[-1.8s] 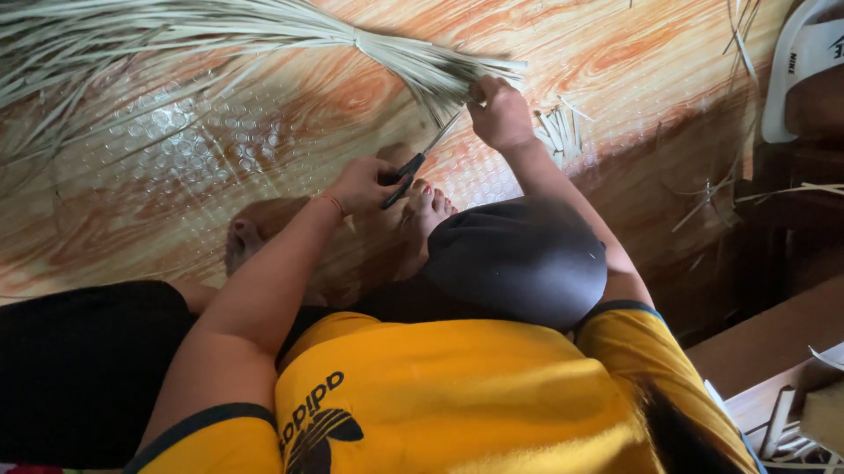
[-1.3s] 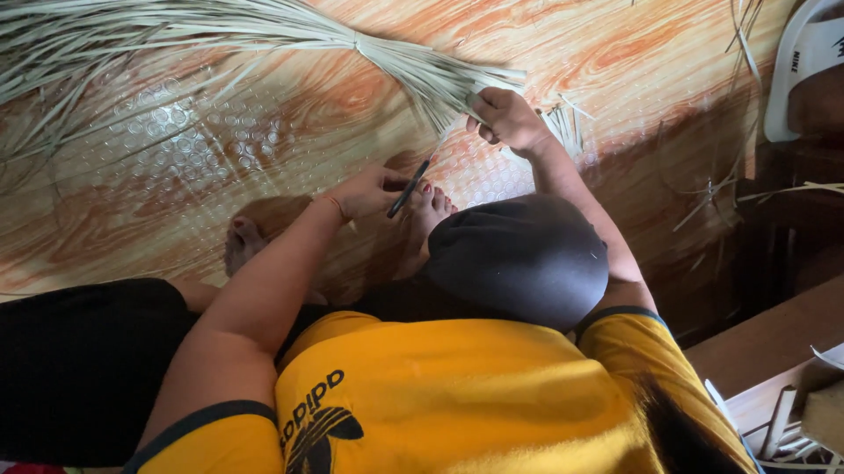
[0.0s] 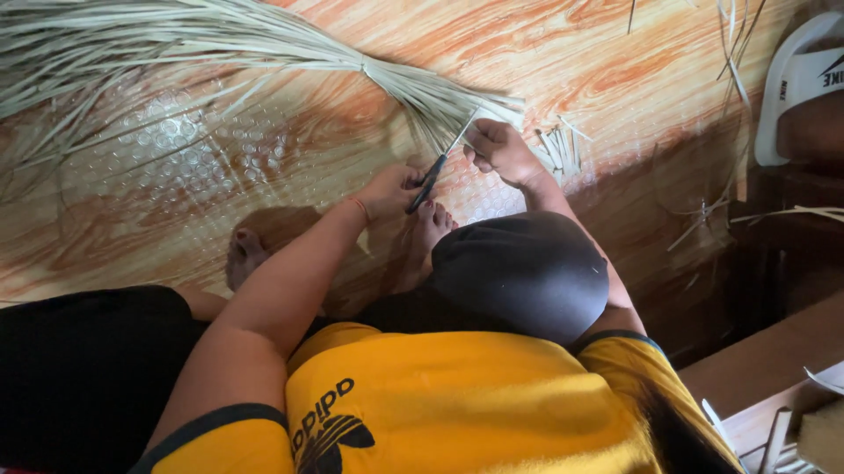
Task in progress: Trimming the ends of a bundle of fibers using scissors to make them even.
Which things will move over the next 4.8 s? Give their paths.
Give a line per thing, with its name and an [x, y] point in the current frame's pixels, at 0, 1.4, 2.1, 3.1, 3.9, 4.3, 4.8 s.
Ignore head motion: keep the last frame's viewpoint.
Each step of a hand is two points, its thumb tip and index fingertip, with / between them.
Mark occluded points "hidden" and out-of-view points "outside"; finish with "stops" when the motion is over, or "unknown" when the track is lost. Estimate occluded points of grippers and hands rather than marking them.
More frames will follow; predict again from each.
black-handled scissors: [439, 163] [434, 175] [425, 176] [434, 171] [439, 161] [438, 160] [421, 176]
tied bundle of pale green fibers: [251, 42] [251, 37] [256, 25] [244, 40] [251, 46] stops
left hand: [431, 195]/[425, 199] [425, 204]/[418, 206] [414, 207]/[410, 202] [430, 200]/[427, 199] [428, 189]/[420, 195] [429, 187]/[414, 190] [413, 205]/[408, 203]
right hand: [469, 131]/[469, 142] [507, 146]/[507, 147] [470, 119]/[478, 106] [476, 116]/[473, 128] [469, 127]/[466, 134] [464, 131]/[461, 140] [528, 126]/[535, 115]

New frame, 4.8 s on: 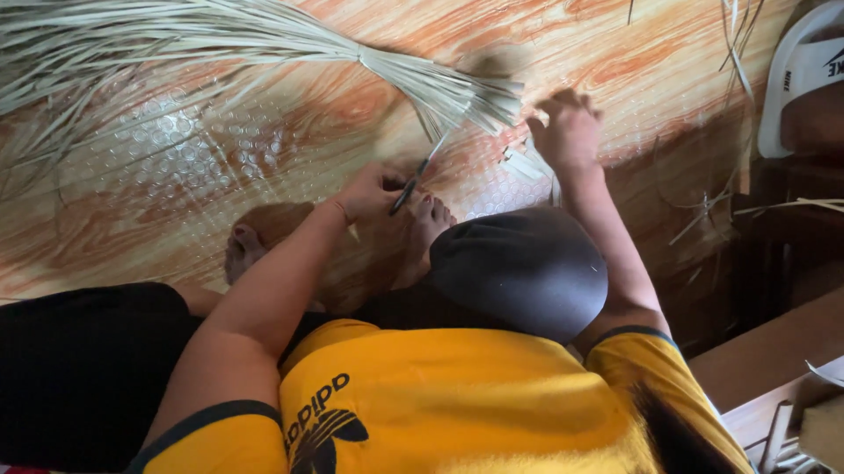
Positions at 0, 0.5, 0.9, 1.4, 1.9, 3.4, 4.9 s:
black-handled scissors: [421, 170] [427, 171] [426, 178] [439, 169] [440, 154] [418, 167] [439, 161]
left hand: [413, 199]/[408, 197] [414, 202]/[413, 194] [411, 204]/[413, 197] [428, 199]/[429, 198] [434, 183]/[428, 186] [407, 202]/[398, 195] [431, 186]/[420, 193]
right hand: [530, 118]/[537, 107] [476, 109]/[481, 107] [492, 110]/[494, 112] [479, 110]/[480, 128] [477, 113]/[474, 125] [472, 118]/[482, 112] [479, 117]/[478, 119]

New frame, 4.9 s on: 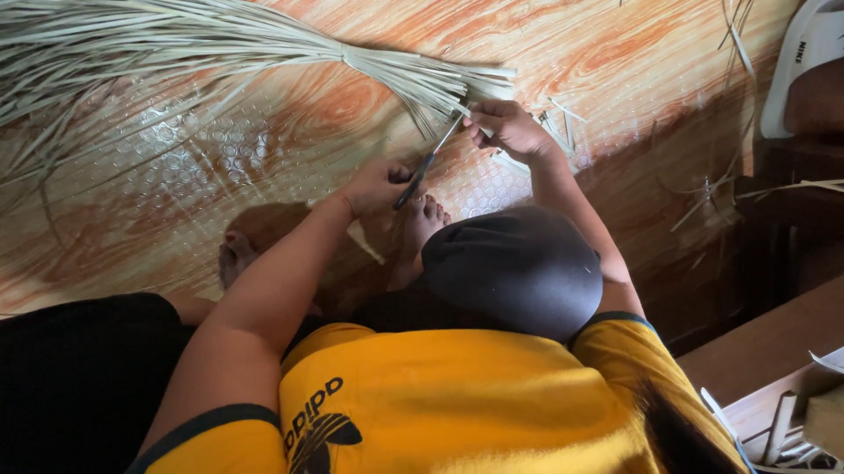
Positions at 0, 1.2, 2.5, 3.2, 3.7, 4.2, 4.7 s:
left hand: [422, 187]/[412, 194] [409, 192]/[398, 191] [429, 179]/[417, 185] [424, 171]/[405, 185] [411, 185]/[399, 182] [416, 194]/[408, 198] [419, 189]/[408, 198]
right hand: [469, 115]/[468, 116] [518, 123]/[522, 108] [463, 116]/[460, 125] [462, 120]/[456, 126] [467, 119]/[471, 102] [469, 120]/[477, 109] [466, 117]/[466, 119]

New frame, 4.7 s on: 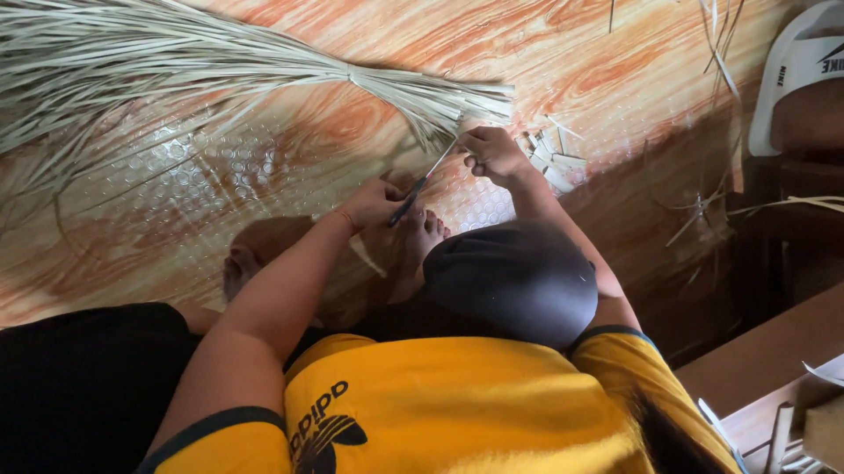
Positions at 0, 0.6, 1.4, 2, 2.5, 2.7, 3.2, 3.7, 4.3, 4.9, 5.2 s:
black-handled scissors: [421, 183] [427, 168] [430, 172] [403, 178] [403, 164] [440, 103] [380, 36] [388, 41] [429, 167] [437, 150] [440, 149]
left hand: [416, 205]/[405, 213] [425, 194]/[405, 204] [423, 197]/[408, 203] [398, 201]/[391, 201] [401, 190]/[386, 194] [434, 132]/[409, 142] [392, 63]/[371, 50] [399, 70]/[377, 62] [425, 193]/[423, 199] [433, 177]/[414, 188] [434, 174]/[415, 182]
right hand: [460, 136]/[460, 137] [454, 139]/[451, 146] [485, 158]/[488, 156] [461, 135]/[466, 125] [462, 129]/[462, 126] [460, 127]/[462, 130] [483, 126]/[481, 127] [485, 133]/[480, 134] [472, 125]/[468, 132] stops

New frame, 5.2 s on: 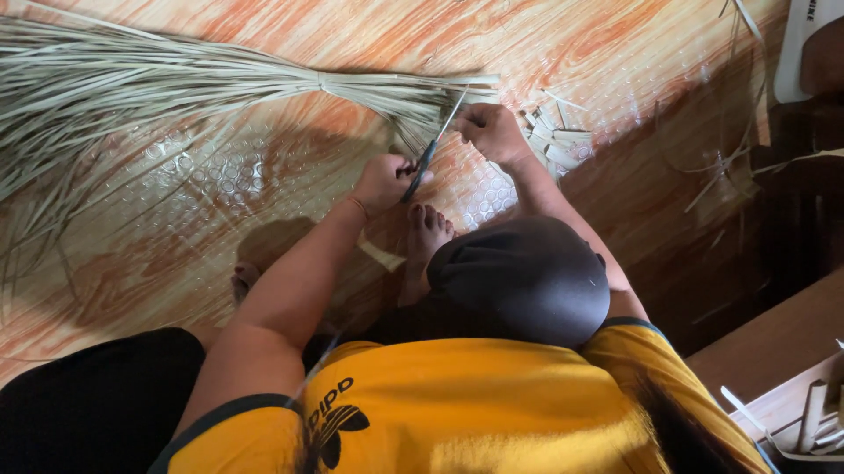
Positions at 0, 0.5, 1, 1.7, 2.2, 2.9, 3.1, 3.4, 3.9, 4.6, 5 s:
black-handled scissors: [430, 147] [408, 164] [419, 179] [429, 144] [428, 139] [428, 147] [407, 159] [417, 181] [415, 177] [424, 152] [420, 169]
tied bundle of pale green fibers: [214, 76] [212, 74] [209, 74] [203, 70] [198, 66] [204, 67] [204, 67] [201, 71] [207, 70] [200, 67] [199, 69]
left hand: [426, 174]/[410, 183] [406, 192]/[393, 196] [415, 207]/[413, 200] [430, 175]/[424, 167] [431, 170]/[428, 170] [426, 178]/[413, 185] [406, 190]/[405, 190] [408, 211]/[412, 206] [409, 208]/[411, 208] [423, 183]/[413, 191] [417, 202]/[420, 201]
right hand: [455, 124]/[455, 131] [458, 122]/[462, 111] [458, 117]/[458, 128] [447, 115]/[444, 124] [448, 115]/[441, 124] [463, 132]/[463, 132] [491, 116]/[491, 109] [457, 90]/[459, 86] [458, 93]/[466, 90] [457, 99]/[455, 113] [455, 102]/[454, 116]

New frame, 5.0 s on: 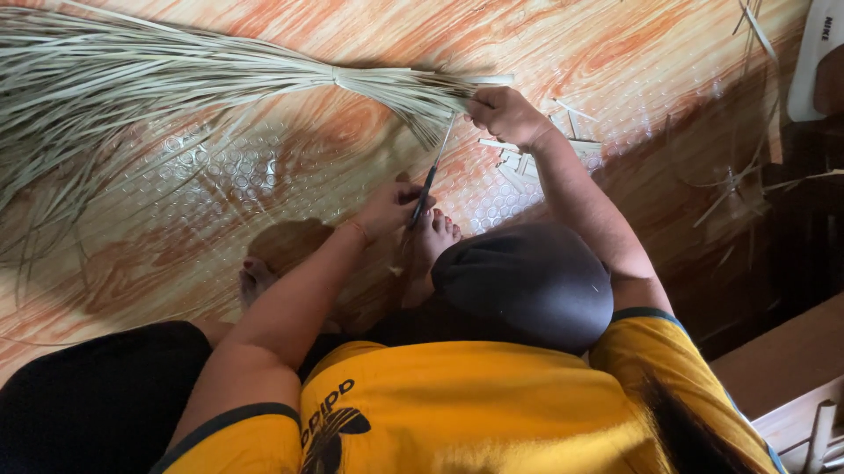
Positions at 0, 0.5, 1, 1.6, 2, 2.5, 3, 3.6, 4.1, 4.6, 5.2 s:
black-handled scissors: [433, 172] [441, 137] [440, 134] [440, 136] [441, 136] [442, 140] [415, 154] [434, 176] [436, 153] stops
left hand: [429, 204]/[431, 203] [439, 170]/[428, 173] [440, 166]/[427, 175] [439, 167]/[414, 179] [441, 165]/[420, 178] [443, 173]/[432, 180] [415, 182]/[407, 186] [427, 207]/[428, 201] [433, 185]/[417, 196] [433, 180]/[408, 189] [431, 184]/[410, 191]
right hand: [469, 107]/[468, 121] [466, 111]/[459, 118] [463, 111]/[456, 120] [463, 111]/[457, 113] [462, 111]/[460, 115] [471, 120]/[467, 116] [469, 97]/[470, 83] [470, 98]/[473, 119] [469, 115]/[464, 129] [467, 120]/[455, 129] [461, 116]/[464, 130]

